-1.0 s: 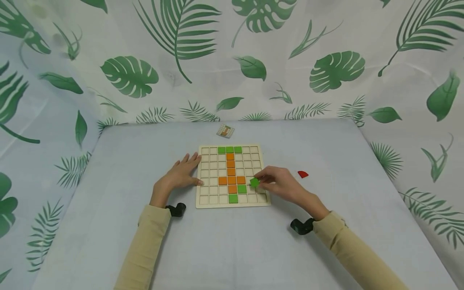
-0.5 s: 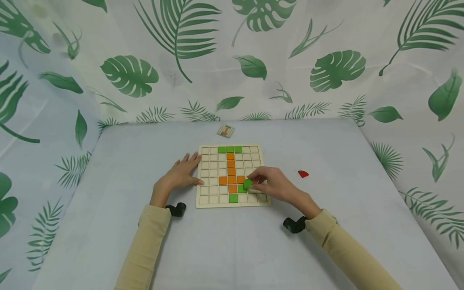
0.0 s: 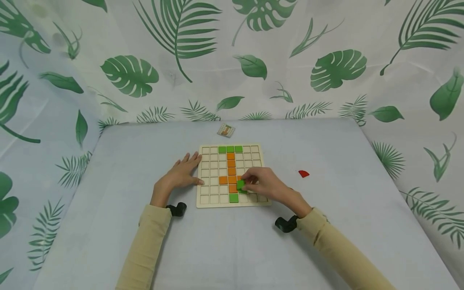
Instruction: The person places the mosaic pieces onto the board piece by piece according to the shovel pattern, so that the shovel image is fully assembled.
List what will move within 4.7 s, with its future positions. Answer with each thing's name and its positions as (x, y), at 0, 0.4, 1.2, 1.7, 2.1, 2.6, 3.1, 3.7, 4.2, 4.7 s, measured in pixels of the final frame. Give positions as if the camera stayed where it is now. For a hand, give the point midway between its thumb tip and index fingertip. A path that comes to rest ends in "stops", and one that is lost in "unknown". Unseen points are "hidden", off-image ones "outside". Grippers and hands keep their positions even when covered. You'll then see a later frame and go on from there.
green square tile: (241, 185) (233, 187) (224, 188) stops
right hand: (250, 185) (242, 188) (232, 189) (233, 189) (240, 188) (260, 187) (280, 187) (295, 190) (298, 193) (293, 191)

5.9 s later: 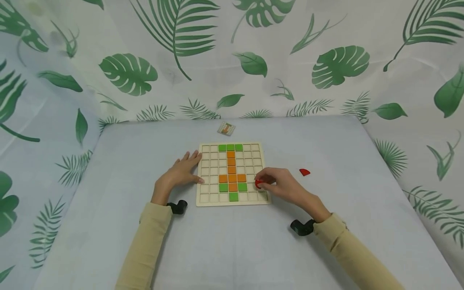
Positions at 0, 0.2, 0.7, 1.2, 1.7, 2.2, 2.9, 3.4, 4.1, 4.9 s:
red quarter-circle tile: (259, 184) (254, 185) (237, 190) (226, 197) stops
right hand: (265, 184) (260, 185) (243, 189) (231, 196) (229, 196) (231, 198) (245, 190) (284, 176) (306, 171) (307, 174)

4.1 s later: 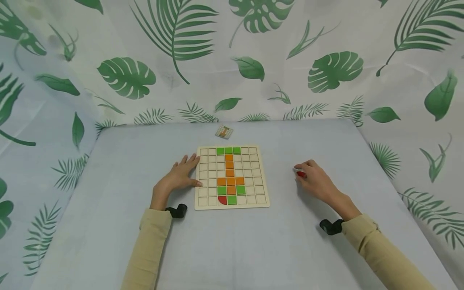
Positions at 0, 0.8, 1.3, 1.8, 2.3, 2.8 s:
red quarter-circle tile: (301, 174) (299, 175) (286, 179) (270, 185) (257, 191) (249, 195)
right hand: (303, 173) (304, 177) (292, 179) (278, 185) (265, 190) (257, 194)

